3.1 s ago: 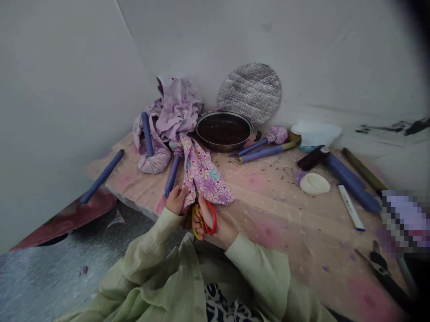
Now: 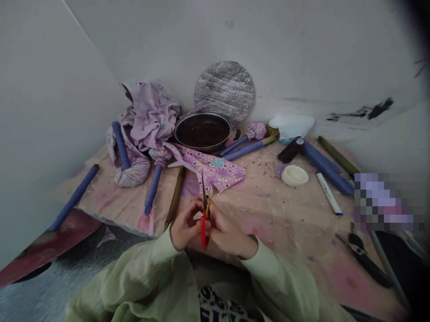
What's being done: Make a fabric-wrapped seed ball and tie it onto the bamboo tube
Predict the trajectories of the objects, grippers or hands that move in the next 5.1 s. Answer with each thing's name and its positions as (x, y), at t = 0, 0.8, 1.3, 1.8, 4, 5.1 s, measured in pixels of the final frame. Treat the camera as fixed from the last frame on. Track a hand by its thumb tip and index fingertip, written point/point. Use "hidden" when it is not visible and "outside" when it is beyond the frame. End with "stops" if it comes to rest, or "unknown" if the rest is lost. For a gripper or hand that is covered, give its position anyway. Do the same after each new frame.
red and yellow scissors: (205, 213) (175, 192) (176, 198) (166, 206) hidden (178, 200)
left hand: (209, 224)/(209, 213) (181, 198)/(184, 193) (173, 201)/(181, 209) (169, 204)/(170, 218) unknown
right hand: (200, 225)/(193, 204) (208, 196)/(210, 196) (214, 198)/(216, 200) (215, 201)/(219, 196) (207, 198)/(206, 200) (201, 202)/(204, 209)

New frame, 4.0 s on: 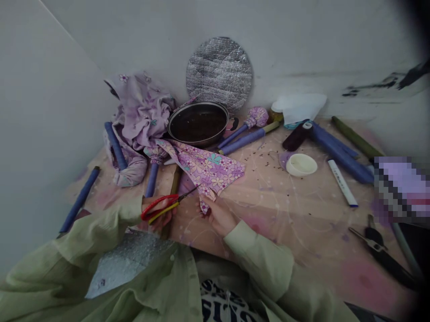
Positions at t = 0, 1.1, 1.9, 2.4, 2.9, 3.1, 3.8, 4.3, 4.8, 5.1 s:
right hand: (201, 196)/(202, 198) (195, 201)/(199, 208) (194, 202)/(200, 209) (195, 203)/(200, 211) (196, 203)/(201, 212) stops

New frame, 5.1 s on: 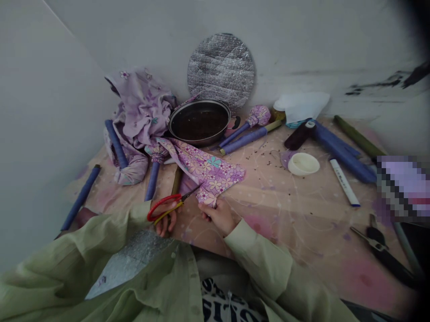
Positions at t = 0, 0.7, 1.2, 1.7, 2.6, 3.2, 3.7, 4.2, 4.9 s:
red and yellow scissors: (175, 202) (173, 206) (169, 213) (154, 217) (229, 206) (255, 206) (232, 222) (212, 217) (240, 212)
large purple floral fabric: (208, 168) (206, 171) (203, 173) (202, 174) (199, 177) (202, 173) (201, 173) (198, 175) (197, 174)
small floral fabric scrap: hidden hidden hidden hidden hidden hidden (188, 205) (188, 209) (213, 226)
left hand: (177, 200)/(179, 213) (165, 208)/(177, 219) (166, 218)/(175, 224) (149, 227)/(155, 230) (225, 223)/(232, 213) (200, 203)/(196, 196) (192, 195)/(187, 197) (192, 199)/(186, 202) (219, 222)/(212, 219)
right hand: (198, 205)/(204, 213) (202, 207)/(207, 215) (202, 212)/(208, 220) (199, 212)/(205, 221) (222, 228)/(221, 213) (254, 216)/(243, 209) (231, 217)/(229, 234) (205, 215)/(214, 227) (222, 230)/(236, 218)

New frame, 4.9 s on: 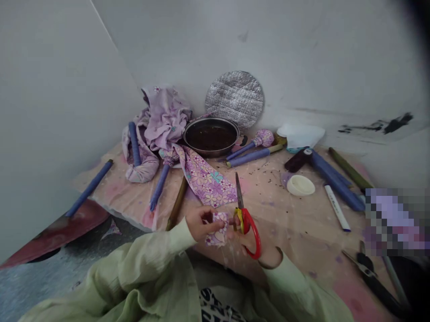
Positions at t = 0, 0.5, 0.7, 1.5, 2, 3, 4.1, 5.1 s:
red and yellow scissors: (244, 219) (268, 218) (277, 220) (293, 214) (341, 219) (279, 203) (294, 203) (294, 203)
large purple floral fabric: (208, 180) (211, 182) (198, 163) (164, 111) stops
small floral fabric scrap: (218, 229) (242, 228) (249, 232) (258, 218) (284, 216) (260, 177) (257, 176) (309, 190)
bare bamboo tube: (177, 204) (177, 204) (177, 204) (180, 196) (261, 181) (251, 147) (251, 139) (277, 190)
left hand: (224, 226)/(217, 223) (202, 191)/(206, 194) unknown
right hand: (226, 233)/(238, 225) (247, 225)/(258, 226) (256, 226)/(266, 227) (268, 216)/(279, 218) (300, 219)/(313, 219) (279, 206)/(282, 207) (263, 169)/(261, 172) (323, 175)/(314, 169)

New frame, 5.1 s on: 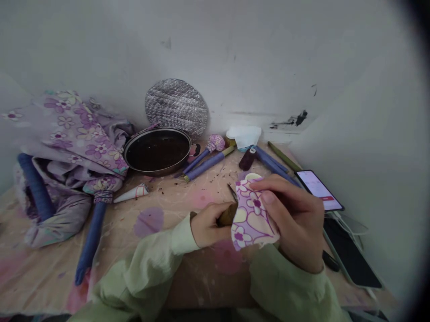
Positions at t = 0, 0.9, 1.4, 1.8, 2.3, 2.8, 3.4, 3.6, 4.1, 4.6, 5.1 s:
small floral fabric scrap: (253, 215) (237, 215) (225, 199) (218, 190) (228, 193) (226, 186) (220, 186) (219, 186) (224, 188) (232, 192) (238, 195)
bare bamboo tube: (226, 216) (224, 216) (223, 215) (216, 237) (215, 244) (213, 237) (211, 235) (208, 228) (210, 244) (213, 233) (212, 234)
left hand: (244, 233)/(243, 223) (242, 231)/(249, 221) (237, 227)/(244, 208) (222, 196)/(235, 171) (230, 190)/(247, 168) (228, 187)/(239, 177) (223, 183)/(232, 180) (218, 180)/(226, 181) (227, 195)/(226, 160) (211, 191)/(224, 167) (220, 201)/(223, 180)
right hand: (261, 191)/(252, 189) (252, 208)/(234, 198) (238, 200)/(225, 185) (228, 195)/(217, 179) (232, 193)/(222, 178) (235, 196)/(230, 185) (229, 205)/(225, 196) (226, 210)/(220, 201) (231, 191)/(219, 178) (225, 189)/(221, 190) (225, 193)/(224, 192)

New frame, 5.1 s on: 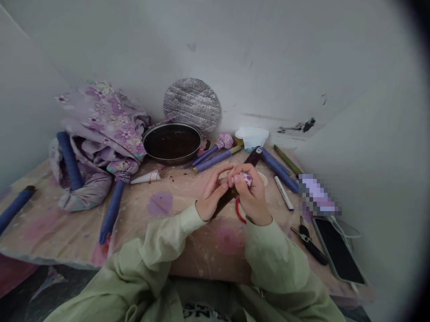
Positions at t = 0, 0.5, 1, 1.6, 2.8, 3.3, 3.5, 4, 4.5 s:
red and yellow scissors: (240, 209) (240, 209) (240, 209) (240, 209) (244, 202) (250, 210) (244, 215) (226, 212) (226, 212)
small floral fabric scrap: (245, 179) (236, 188) (234, 191) (228, 189) (220, 183) (214, 174) (213, 174) (214, 177) (215, 179)
bare bamboo tube: (225, 199) (199, 191) (189, 195) (180, 195) (169, 201) stops
left hand: (229, 183)/(233, 168) (232, 195)/(229, 166) (210, 200)/(212, 185) (218, 197)/(217, 192) (227, 184)/(221, 183) (218, 173)/(213, 175) (216, 172)/(211, 174) (221, 175)/(214, 178) (222, 176)/(214, 180)
right hand: (235, 176)/(233, 176) (244, 184)/(235, 183) (232, 191)/(232, 180) (233, 190)/(234, 179) (245, 206)/(249, 208) (250, 219)/(241, 210) (249, 224)/(231, 214) (223, 222)/(216, 216) (224, 216)/(218, 219)

